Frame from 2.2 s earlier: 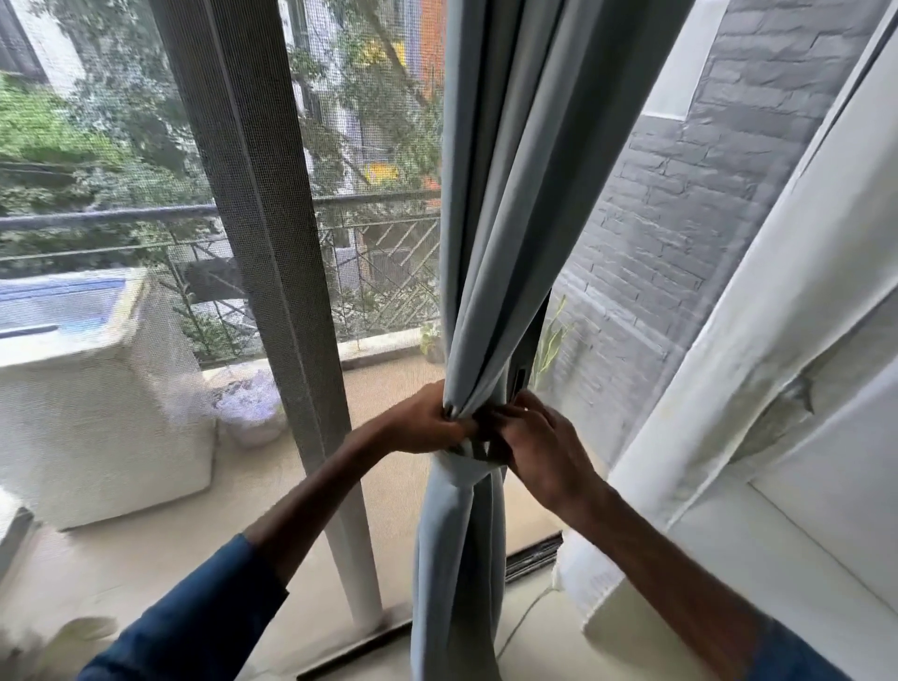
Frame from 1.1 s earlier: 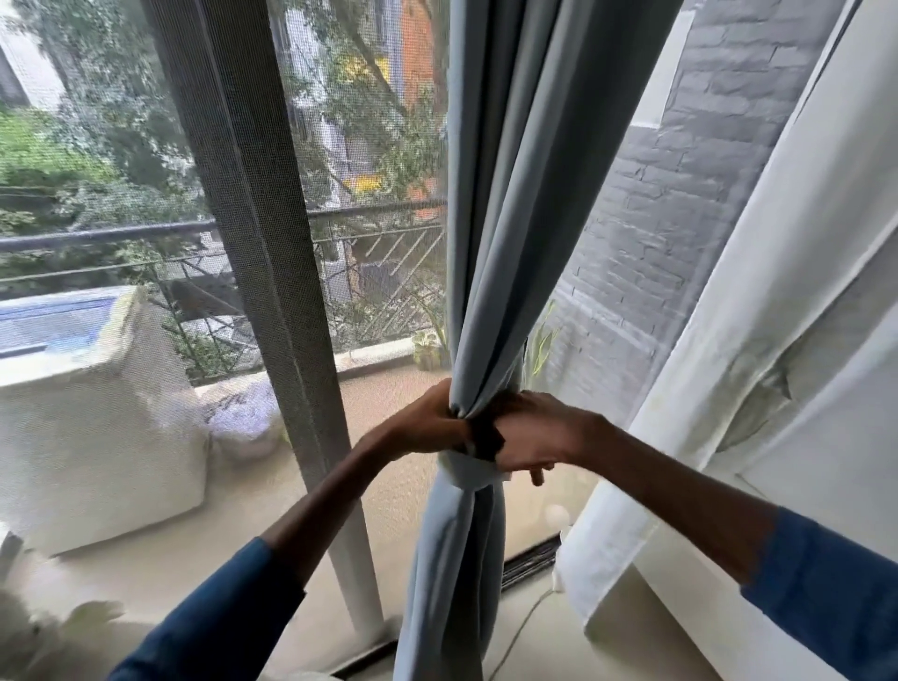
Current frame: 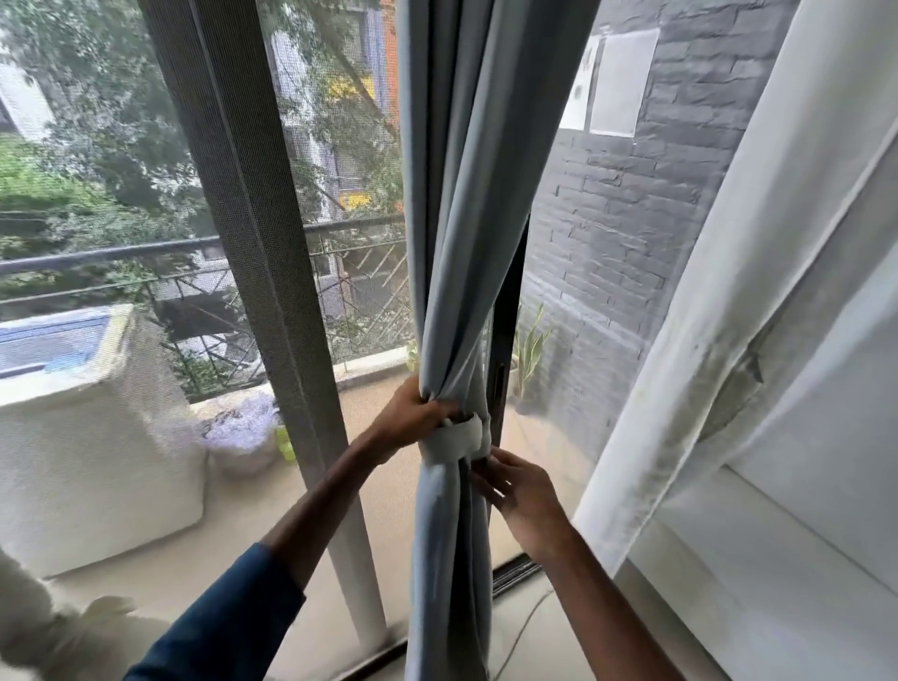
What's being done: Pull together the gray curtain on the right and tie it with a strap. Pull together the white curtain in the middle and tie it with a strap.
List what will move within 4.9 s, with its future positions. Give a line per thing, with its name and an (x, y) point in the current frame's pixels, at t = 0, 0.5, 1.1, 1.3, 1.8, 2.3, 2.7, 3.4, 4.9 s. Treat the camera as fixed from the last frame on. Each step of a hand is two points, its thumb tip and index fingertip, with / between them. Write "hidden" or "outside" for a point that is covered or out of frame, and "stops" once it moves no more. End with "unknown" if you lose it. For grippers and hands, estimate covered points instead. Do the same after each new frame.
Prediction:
gray curtain: (470, 232) (466, 242) (482, 268) (485, 267) hidden hidden hidden hidden hidden
gray fabric strap: (457, 441) (454, 445) (463, 443) (466, 440) (497, 446) (497, 446) hidden hidden hidden
white sheer curtain: (765, 253) (765, 253) (765, 253) (765, 253) (765, 253) (765, 253) (765, 253) (765, 253) outside
left hand: (456, 411)/(460, 395) (457, 417)/(459, 397) (475, 446)/(455, 439) (470, 467)/(444, 471) (517, 515)/(512, 498) (700, 378)/(679, 376) outside outside outside
right hand: (486, 466)/(474, 454) (486, 469)/(474, 464) (488, 507)/(480, 498) (495, 496)/(489, 487) (549, 478)/(541, 471) (726, 379)/(712, 367) outside outside outside

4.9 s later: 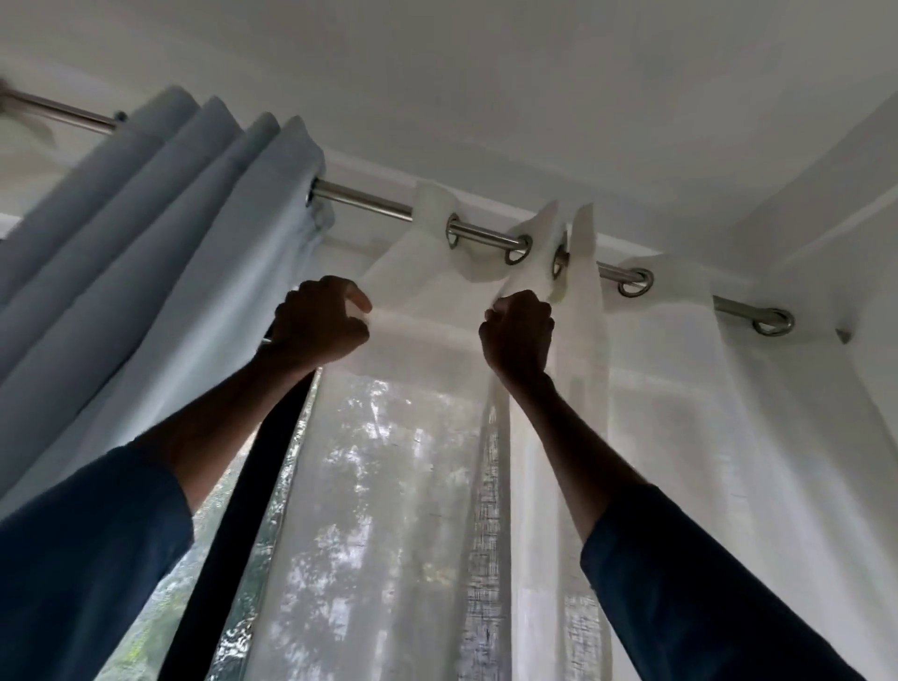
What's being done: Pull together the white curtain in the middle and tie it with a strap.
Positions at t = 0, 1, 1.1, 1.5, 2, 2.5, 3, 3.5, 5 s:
white sheer curtain: (519, 491) (568, 512) (568, 515) (557, 510) (541, 526) (572, 536) (527, 487) (505, 491) (456, 510)
left hand: (353, 327)/(369, 308) (432, 337)/(416, 324) (427, 340)/(414, 329) (418, 338)/(439, 317) (444, 350)/(451, 356) (509, 341)/(473, 330) (503, 349)/(493, 329) (449, 356)/(444, 347) (396, 331)/(414, 287)
right hand: (496, 320)/(492, 325) (470, 357)/(470, 352) (520, 348)/(542, 328) (553, 373)/(562, 356) (467, 358)/(467, 357) (491, 383)/(486, 380) (511, 271)/(542, 271) (469, 288)/(475, 299) (436, 313)/(450, 331)

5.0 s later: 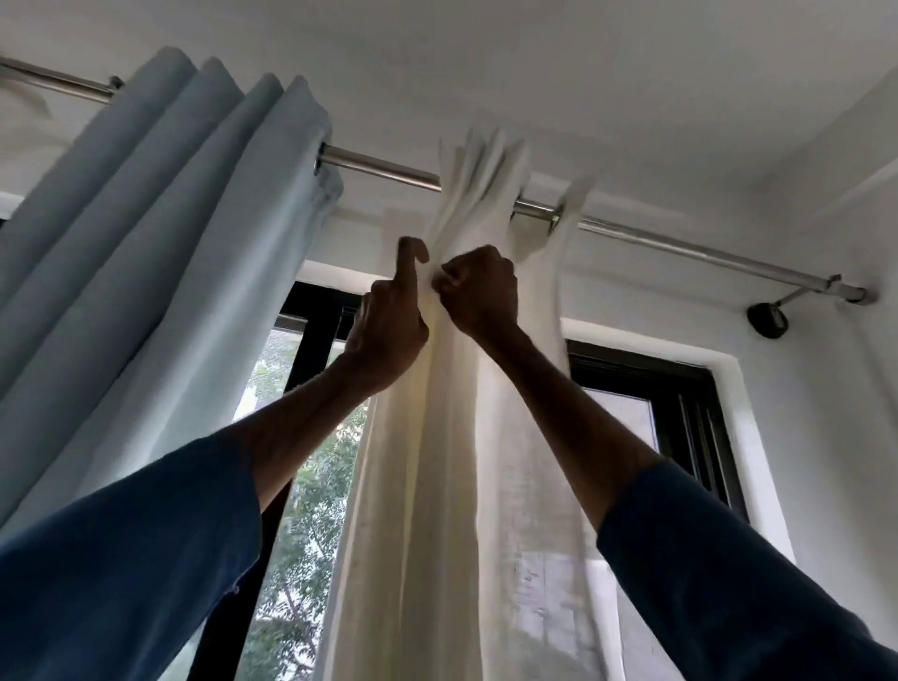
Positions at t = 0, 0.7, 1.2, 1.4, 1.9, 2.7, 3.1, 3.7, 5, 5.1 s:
white sheer curtain: (470, 477) (514, 513) (508, 523) (500, 531) (501, 512) (513, 594) (487, 645) (493, 652) (483, 657) (485, 657)
left hand: (405, 301)/(422, 255) (479, 340)/(476, 350) (487, 340)/(481, 362) (478, 346)/(444, 349) (450, 353)/(439, 352) (460, 446)/(443, 437) (483, 481)/(466, 486) (489, 483)/(497, 479) (486, 520)/(459, 413) (488, 513)/(464, 432)
right hand: (445, 283)/(459, 300) (489, 331)/(489, 322) (492, 379)/(487, 367) (453, 410)/(451, 407) (555, 334)/(563, 330) (612, 458)/(613, 419) (502, 522)/(503, 482) (520, 528)/(529, 502) (522, 541)/(493, 513) (530, 537)/(498, 526)

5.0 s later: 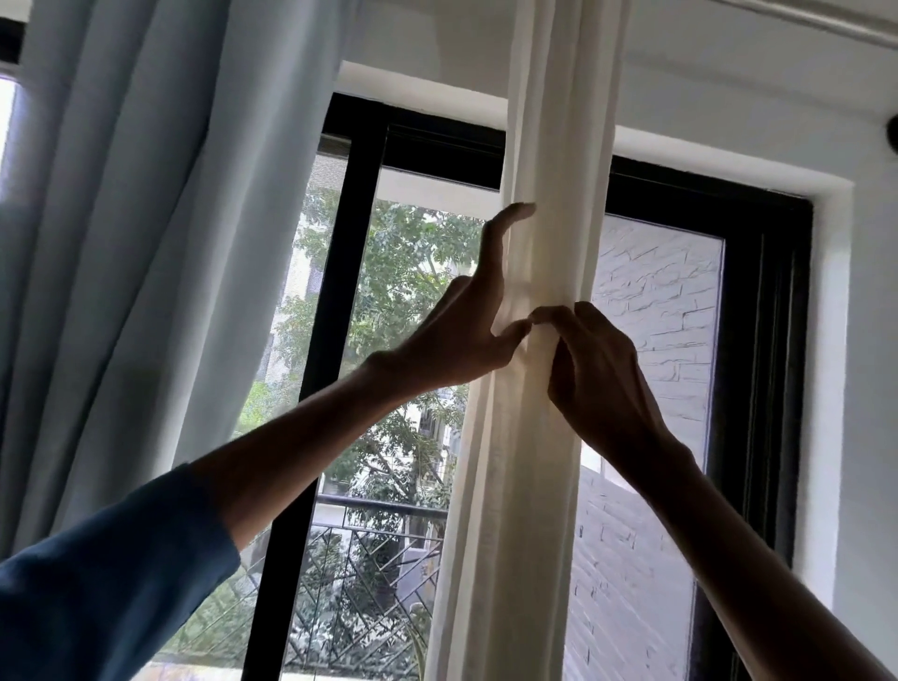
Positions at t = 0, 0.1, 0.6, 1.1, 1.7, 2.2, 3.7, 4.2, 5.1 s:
white sheer curtain: (522, 421) (524, 422) (514, 425) (502, 443) (482, 487) (485, 486) (478, 501) (467, 496) (472, 513)
left hand: (533, 317)/(512, 213) (536, 309)/(516, 233) (532, 341)/(497, 236) (485, 394)/(508, 396) (465, 498)/(464, 552) (453, 510)/(448, 552) (403, 591)/(443, 551) (419, 557)/(421, 568) (436, 566)/(403, 603)
right hand: (566, 338)/(540, 315) (574, 337)/(544, 327) (520, 318)/(549, 353) (528, 414)/(522, 412) (474, 553)/(475, 542) (492, 549)/(484, 525) (474, 606)/(519, 553) (476, 626)/(481, 602) (493, 599)/(522, 552)

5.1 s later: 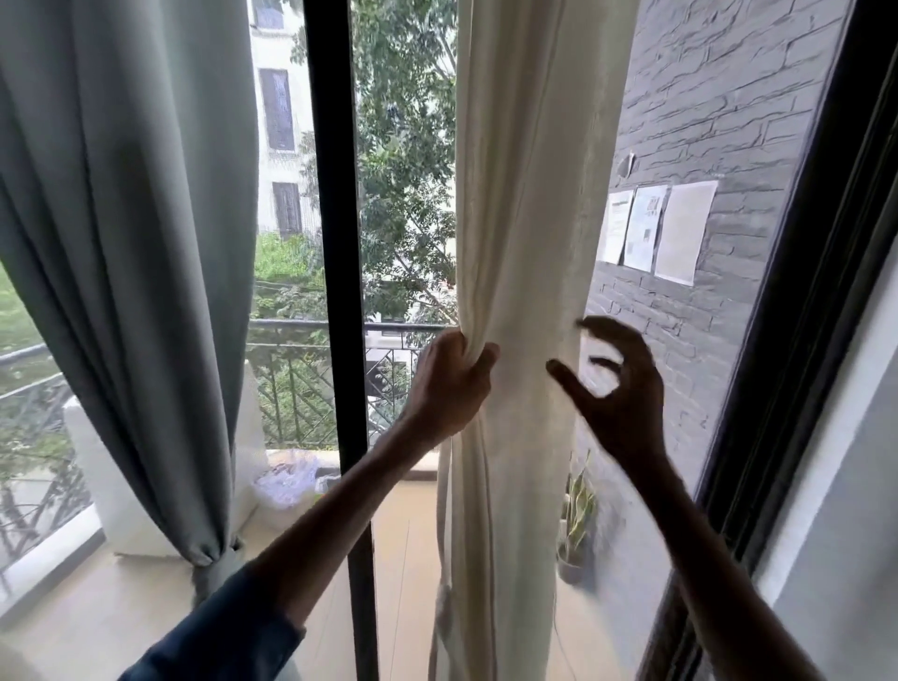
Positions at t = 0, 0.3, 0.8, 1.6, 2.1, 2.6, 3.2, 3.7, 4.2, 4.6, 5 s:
white sheer curtain: (526, 288) (527, 301) (523, 331) (532, 392) (518, 398) (533, 410) (522, 402) (520, 403) (518, 401) (499, 389) (523, 390)
white fabric strap: hidden outside outside outside outside outside outside outside (499, 678) (522, 608) (518, 589)
left hand: (492, 342)/(464, 372) (504, 353)/(485, 367) (492, 374)/(471, 389) (503, 534)/(477, 538) (498, 582)/(494, 580) (546, 596)/(520, 594) (506, 563)/(503, 543) (505, 562)/(499, 537) (500, 547)/(492, 536) (484, 552)/(472, 552) (509, 573)/(488, 587)
right hand: (552, 364)/(580, 323) (563, 385)/(550, 351) (531, 426)/(527, 403) (550, 592)/(554, 569) (497, 642)/(505, 584) (512, 630)/(510, 620) (509, 640)/(513, 626) (498, 638)/(507, 631) (494, 645)/(494, 635) (552, 592)/(554, 584) (539, 572)/(540, 560)

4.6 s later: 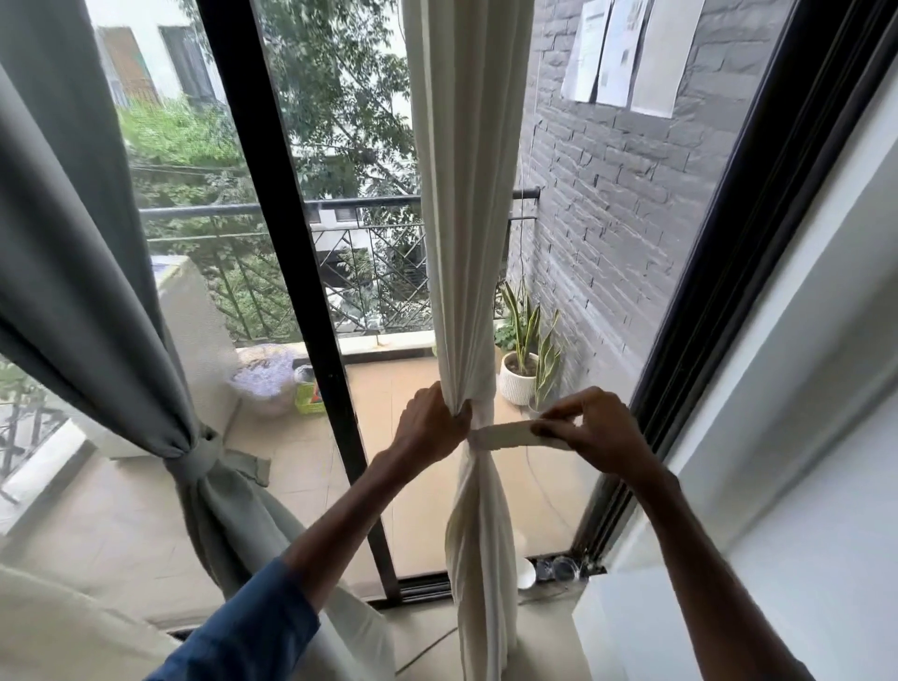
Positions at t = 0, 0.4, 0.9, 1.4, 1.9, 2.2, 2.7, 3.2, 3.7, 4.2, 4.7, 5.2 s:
white sheer curtain: (467, 239) (494, 236) (477, 238) (473, 243) (468, 243) (471, 249) (471, 252) (467, 248) (473, 248) (469, 247) (482, 251) (474, 249)
white fabric strap: (508, 435) (502, 422) (471, 419) (430, 450) (450, 471) (458, 465) (456, 456) (461, 450) (457, 457) (482, 442) (459, 460) (434, 435)
left hand: (464, 402)/(452, 403) (489, 416)/(470, 431) (488, 408)/(475, 395) (471, 383)/(453, 404) (467, 384)/(442, 395) (468, 385)/(448, 398) (468, 388)/(450, 399) (466, 389)/(453, 404) (466, 425)/(448, 411) (470, 439)/(460, 421) (478, 464)/(476, 432) (464, 426)/(444, 422)
right hand: (531, 427)/(533, 420) (517, 413)/(518, 402) (471, 420)/(472, 412) (455, 458)/(464, 442) (455, 453)/(449, 445) (456, 453)/(441, 453) (463, 447)/(459, 435) (454, 454)/(458, 446) (469, 466)/(462, 465) (517, 435)/(517, 434) (453, 422)/(457, 406) (486, 416)/(490, 409)

